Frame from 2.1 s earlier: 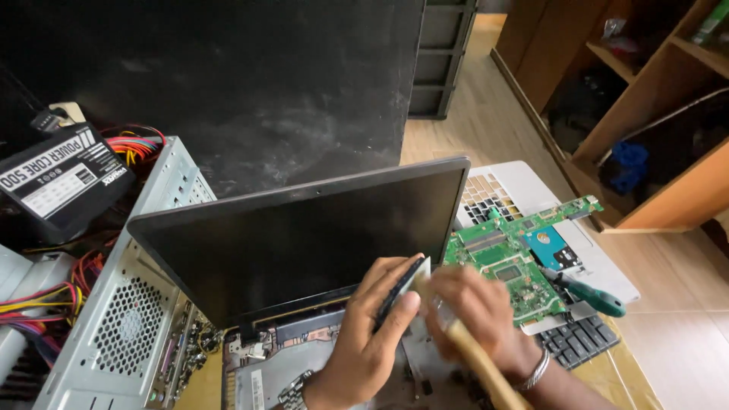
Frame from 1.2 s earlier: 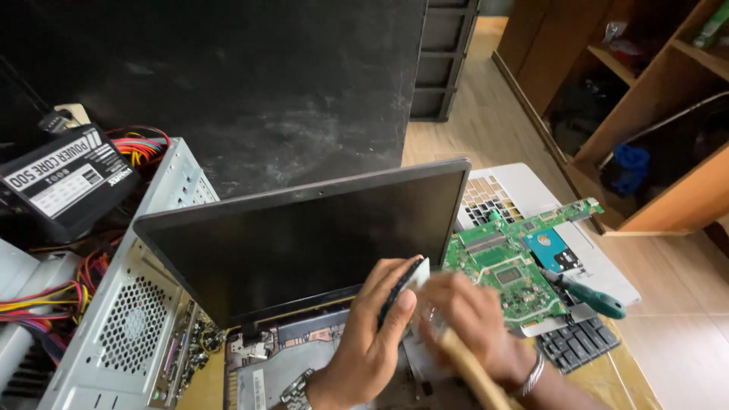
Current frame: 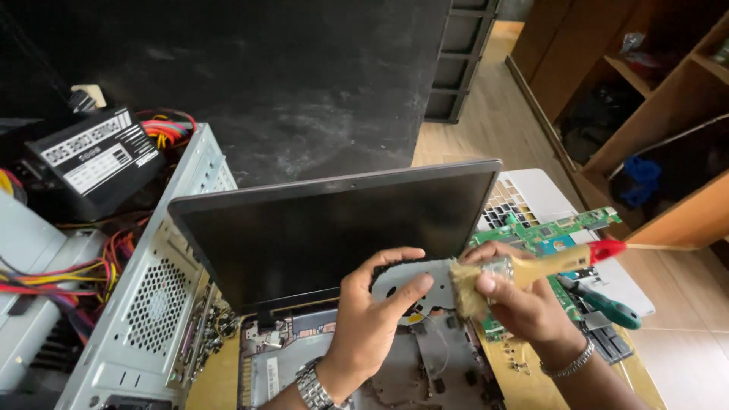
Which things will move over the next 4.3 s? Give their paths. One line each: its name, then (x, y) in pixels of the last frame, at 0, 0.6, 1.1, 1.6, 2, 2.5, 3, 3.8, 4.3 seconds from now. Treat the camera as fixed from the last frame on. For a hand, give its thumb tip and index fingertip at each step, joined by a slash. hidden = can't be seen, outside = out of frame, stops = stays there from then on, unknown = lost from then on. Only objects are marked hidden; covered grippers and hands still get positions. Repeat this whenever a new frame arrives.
silver and black laptop cooling fan: (412, 287) (421, 297) (407, 289) (417, 294) (410, 291) (417, 297) (409, 287) (441, 284) (442, 296)
wooden paintbrush with red tip: (533, 269) (540, 276) (539, 282) (549, 283) (539, 284) (549, 280) (559, 280) (562, 316) (574, 262)
left hand: (431, 278)/(424, 257) (433, 284)/(421, 275) (426, 275)/(403, 268) (439, 285)/(418, 277) (428, 277)/(408, 274) (438, 285)/(417, 278) (408, 259)/(405, 275) (431, 285)/(451, 276) (441, 321)/(446, 256)
right hand: (479, 281)/(464, 271) (482, 278)/(464, 270) (462, 286)/(451, 290) (469, 278)/(461, 282) (457, 289)/(456, 296) (469, 277)/(458, 281) (490, 264)/(470, 251) (471, 274)/(470, 255) (496, 262)/(485, 248)

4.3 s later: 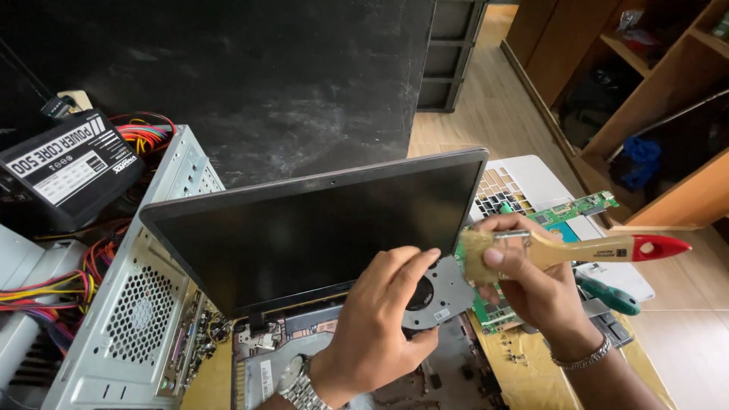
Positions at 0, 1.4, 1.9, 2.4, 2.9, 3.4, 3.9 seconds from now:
silver and black laptop cooling fan: (432, 292) (408, 277) (422, 289) (431, 297) (425, 295) (408, 276) (421, 272)
wooden paintbrush with red tip: (565, 252) (537, 258) (538, 248) (538, 247) (539, 255) (568, 260) (483, 344)
left hand: (433, 316)/(433, 251) (412, 297)/(415, 236) (420, 309)/(429, 245) (429, 318)/(441, 257) (429, 315)/(439, 253) (430, 301)/(408, 228) (416, 298)/(417, 244)
right hand: (485, 255)/(475, 240) (456, 286)/(456, 273) (472, 253)/(464, 258) (470, 269)/(474, 268) (465, 275)/(466, 269) (497, 257)/(490, 248) (421, 313)/(425, 298)

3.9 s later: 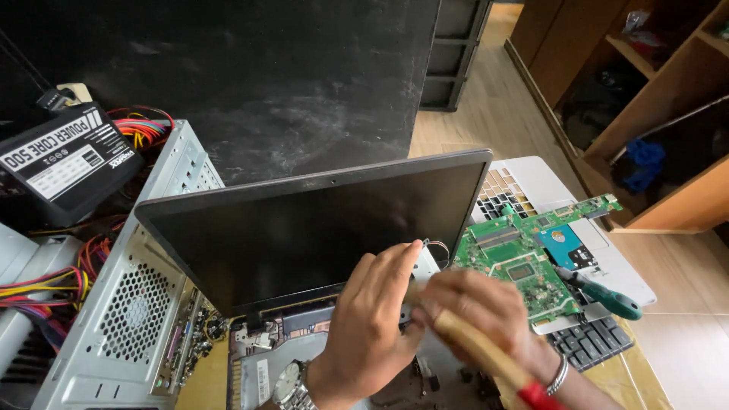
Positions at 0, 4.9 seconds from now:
right hand: (419, 316)/(422, 300) (372, 348)/(361, 318)

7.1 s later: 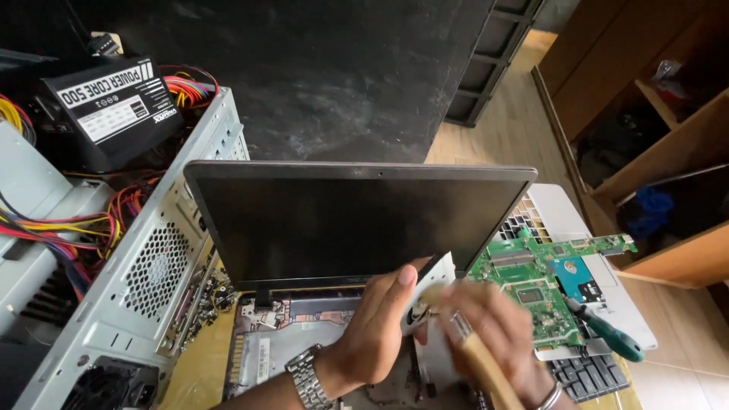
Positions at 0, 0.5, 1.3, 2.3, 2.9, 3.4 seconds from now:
silver and black laptop cooling fan: (428, 292) (431, 296) (438, 306) (446, 285) (460, 291) (454, 302)
wooden paintbrush with red tip: (478, 355) (493, 337) (505, 335) (542, 315) (553, 283) (560, 286)
left hand: (410, 267)/(454, 300) (415, 267)/(448, 314) (426, 271)/(463, 312) (459, 296)/(460, 248) (484, 354)/(438, 234) (475, 356)/(446, 225)
right hand: (442, 322)/(443, 295) (451, 309)/(454, 285) (466, 308)/(460, 292) (479, 281)/(473, 250) (504, 271)/(490, 247) (489, 271)/(475, 248)

